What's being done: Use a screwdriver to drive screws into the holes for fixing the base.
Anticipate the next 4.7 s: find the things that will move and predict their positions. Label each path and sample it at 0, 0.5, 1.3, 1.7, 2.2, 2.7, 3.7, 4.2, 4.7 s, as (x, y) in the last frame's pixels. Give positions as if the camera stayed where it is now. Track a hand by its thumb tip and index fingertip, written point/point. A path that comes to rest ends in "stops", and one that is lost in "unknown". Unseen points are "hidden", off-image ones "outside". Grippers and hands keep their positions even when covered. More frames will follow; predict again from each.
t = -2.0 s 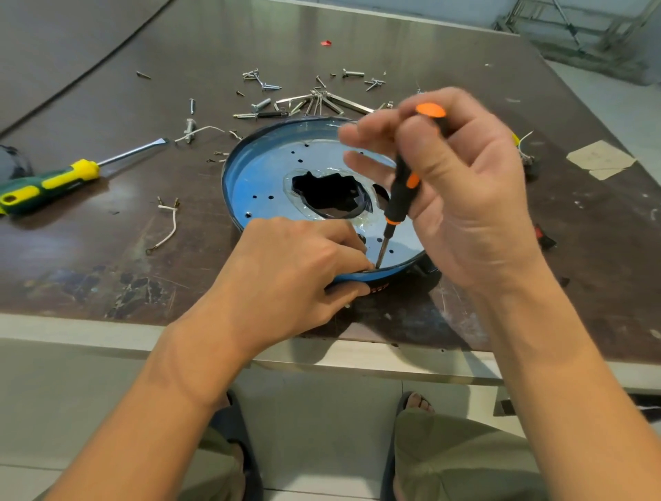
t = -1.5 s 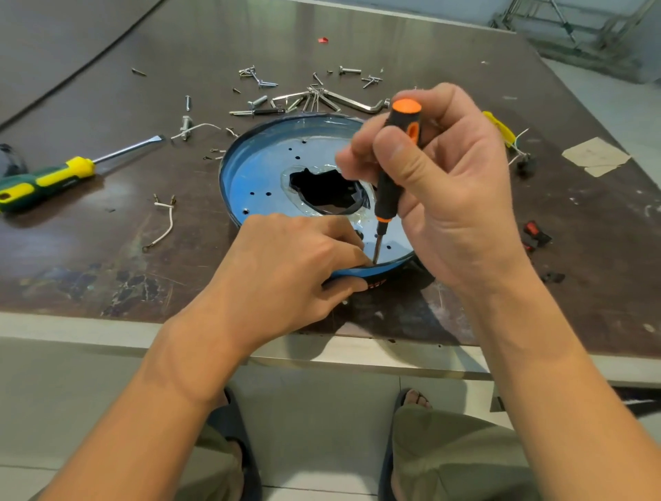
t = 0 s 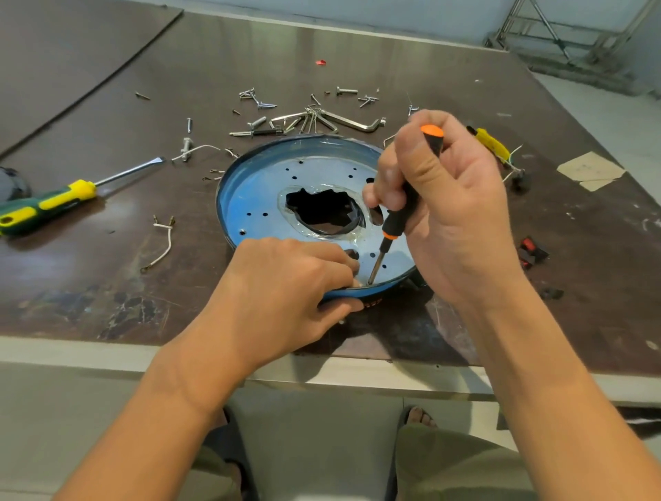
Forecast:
black and orange screwdriver: (406, 201) (400, 194) (400, 205) (402, 209) (404, 197) (391, 201) (399, 204) (411, 206) (404, 211)
left hand: (363, 307)/(353, 295) (365, 305)/(353, 293) (366, 303)/(357, 288) (366, 301)/(359, 288) stops
right hand: (404, 130)/(398, 141) (425, 128)/(393, 126) (420, 129)/(395, 138) (414, 137)/(403, 143) (448, 123)/(395, 129) (408, 146)/(377, 141) (382, 156)/(396, 151) (402, 143)/(404, 146) (407, 143)/(402, 149)

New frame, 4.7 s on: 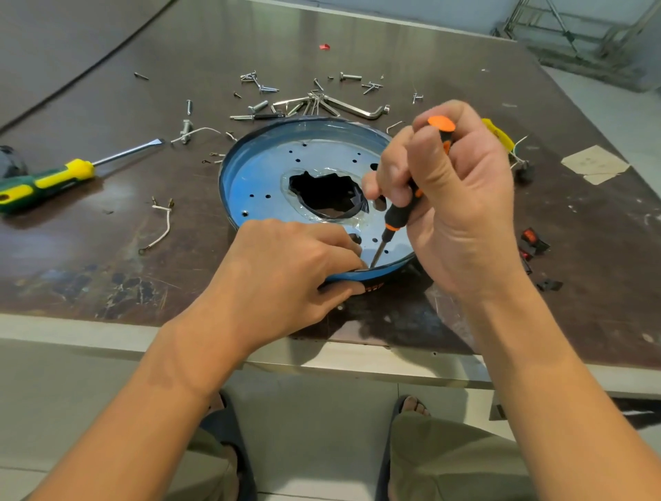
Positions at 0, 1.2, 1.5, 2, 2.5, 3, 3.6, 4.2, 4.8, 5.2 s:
black and orange screwdriver: (408, 193) (416, 186) (406, 184) (413, 185) (587, 217) (496, 247) (458, 227) (457, 222) (482, 253) (478, 246)
round blue metal pan with black base: (324, 198) (327, 199) (324, 200) (329, 199) (338, 193) (326, 186) (293, 188) (275, 190) (278, 191) (283, 189)
left hand: (365, 286)/(363, 272) (365, 285)/(367, 267) (365, 283)/(367, 263) (367, 281)/(369, 260) (392, 267)/(366, 258) (418, 251)/(402, 197) (391, 247)/(385, 215) (377, 248)/(366, 208) (395, 247)/(409, 222) (416, 226)/(398, 234)
right hand: (414, 121)/(407, 129) (405, 126)/(415, 132) (424, 129)/(397, 122) (413, 138)/(415, 125) (637, 159)/(638, 164) (477, 212)/(486, 200) (438, 219)/(441, 216) (436, 218)/(440, 212) (427, 236)/(429, 239) (424, 238)/(426, 230)

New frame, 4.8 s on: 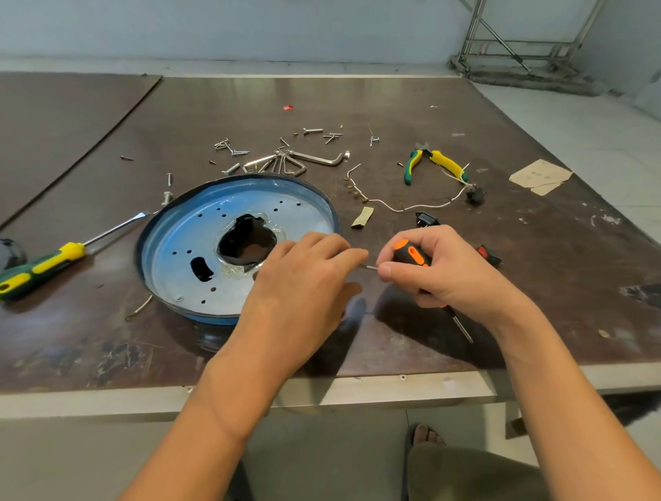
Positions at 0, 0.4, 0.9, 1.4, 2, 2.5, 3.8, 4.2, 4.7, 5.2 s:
black and orange screwdriver: (426, 279) (420, 274) (420, 267) (418, 268) (415, 271) (414, 270) (410, 272) (407, 273) (420, 258) (430, 261)
round blue metal pan with black base: (240, 251) (240, 250) (240, 249) (239, 248) (240, 249) (241, 247) (241, 247) (241, 247) (238, 246) (228, 231)
long silver screw: (371, 268) (369, 268) (364, 257) (361, 259) (365, 257) (364, 259) (358, 257) (363, 260) (393, 260) (436, 253)
left hand: (349, 285)/(360, 260) (360, 264)/(351, 272) (368, 265)/(363, 252) (364, 265)/(360, 251) (356, 252)/(352, 263) (355, 248)/(352, 260) (349, 240)/(341, 264) (361, 246)/(352, 252) (333, 290)/(315, 247) (312, 248)/(302, 236)
right hand: (376, 270)/(379, 273) (372, 273)/(374, 266) (371, 263)/(374, 254) (371, 261)/(371, 257) (367, 263)/(367, 258) (367, 266)/(367, 259) (366, 263)/(364, 258) (362, 261)/(360, 264) (410, 262)/(420, 270) (389, 241)/(389, 238)

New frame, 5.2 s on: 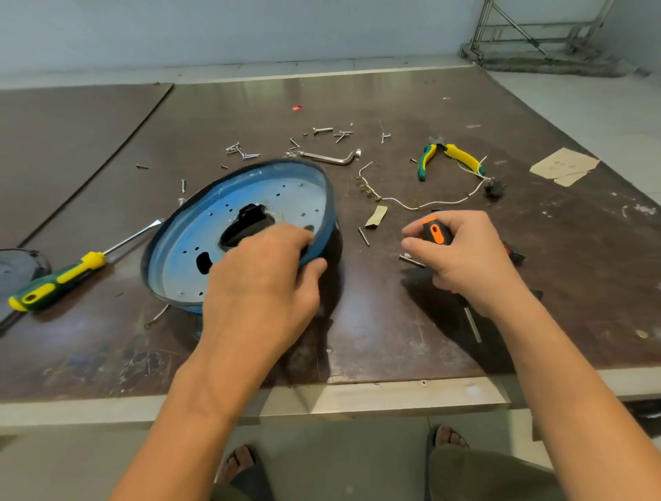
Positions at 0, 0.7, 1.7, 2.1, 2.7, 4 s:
black and orange screwdriver: (448, 260) (412, 261) (383, 266) (387, 266) (354, 254) (336, 291)
round blue metal pan with black base: (241, 238) (252, 192) (296, 193) (314, 190) (259, 195) (228, 202)
left hand: (325, 252)/(314, 240) (249, 198)/(252, 185) (283, 203)/(291, 202) (307, 224)/(311, 215) (260, 182)/(259, 177) (175, 172)/(189, 159)
right hand: (404, 242)/(405, 238) (395, 267)/(393, 264) (334, 216)/(329, 183) (341, 211)/(339, 183) (293, 250)/(292, 182) (288, 287)/(259, 226)

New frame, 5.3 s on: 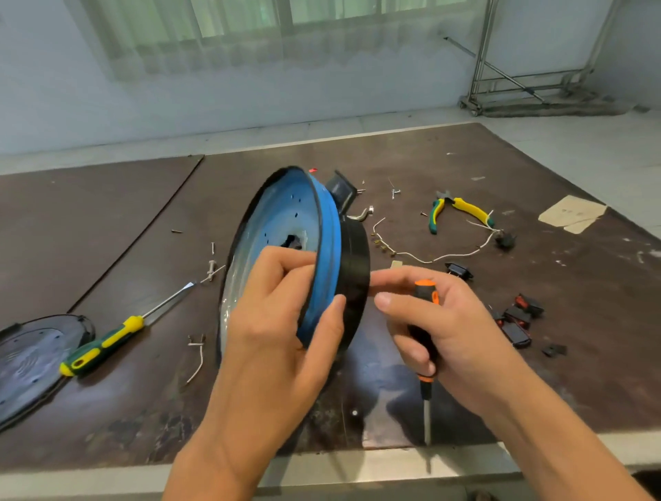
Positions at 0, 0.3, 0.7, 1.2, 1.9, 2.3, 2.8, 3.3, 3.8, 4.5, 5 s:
black and orange screwdriver: (426, 346) (466, 368) (454, 303) (437, 298) (388, 313) (398, 307) (414, 357) (402, 359) (386, 348) (390, 347) (410, 372)
round blue metal pan with black base: (291, 271) (281, 318) (292, 333) (281, 331) (278, 333) (279, 334) (277, 327) (265, 312) (285, 285) (275, 292) (276, 313)
thin silver screw: (438, 306) (438, 306) (438, 306) (399, 314) (350, 323) hidden hidden hidden hidden hidden hidden
left hand: (339, 293)/(329, 288) (357, 340)/(359, 325) (378, 368)/(377, 353) (371, 372)/(370, 345) (368, 364)/(362, 354) (371, 367)/(362, 337) (363, 352)/(360, 339) (339, 320)/(342, 288) (319, 300)/(316, 271) (328, 305)/(322, 277) (357, 344)/(354, 322)
right hand: (374, 303)/(361, 288) (401, 340)/(383, 334) (428, 310)/(427, 292) (430, 298)/(438, 301) (353, 321)/(348, 317) (357, 303)/(353, 302) (371, 308)/(366, 315) (350, 310)/(344, 316) (345, 292)/(349, 286) (350, 296)/(354, 296) (359, 316)/(363, 332)

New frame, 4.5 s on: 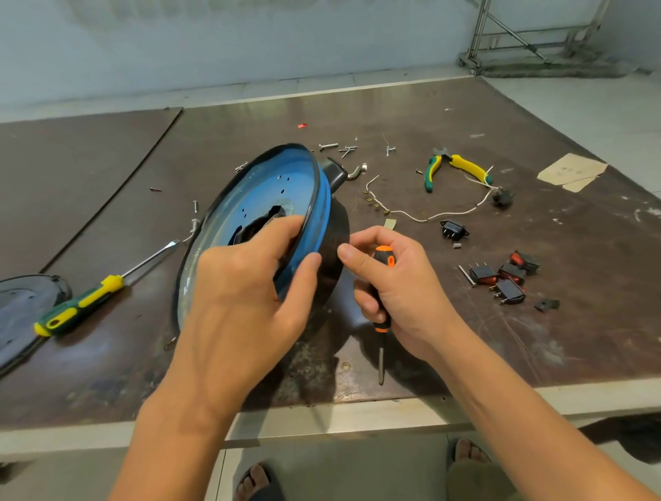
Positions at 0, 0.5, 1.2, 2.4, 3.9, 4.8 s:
black and orange screwdriver: (383, 302) (403, 326) (438, 301) (386, 278) (430, 262) (354, 252)
round blue metal pan with black base: (260, 243) (263, 267) (270, 279) (268, 300) stops
thin silver screw: hidden hidden (348, 294) hidden (350, 320) (349, 323)
left hand: (319, 255)/(312, 225) (349, 298)/(347, 276) (348, 320)/(340, 311) (361, 309)/(367, 308) (336, 309)/(348, 302) (348, 320)/(356, 301)
right hand: (343, 249)/(346, 250) (351, 272)/(355, 288) (378, 269)/(382, 283) (358, 278)/(348, 258) (380, 203)/(382, 205) (337, 227)/(329, 199)

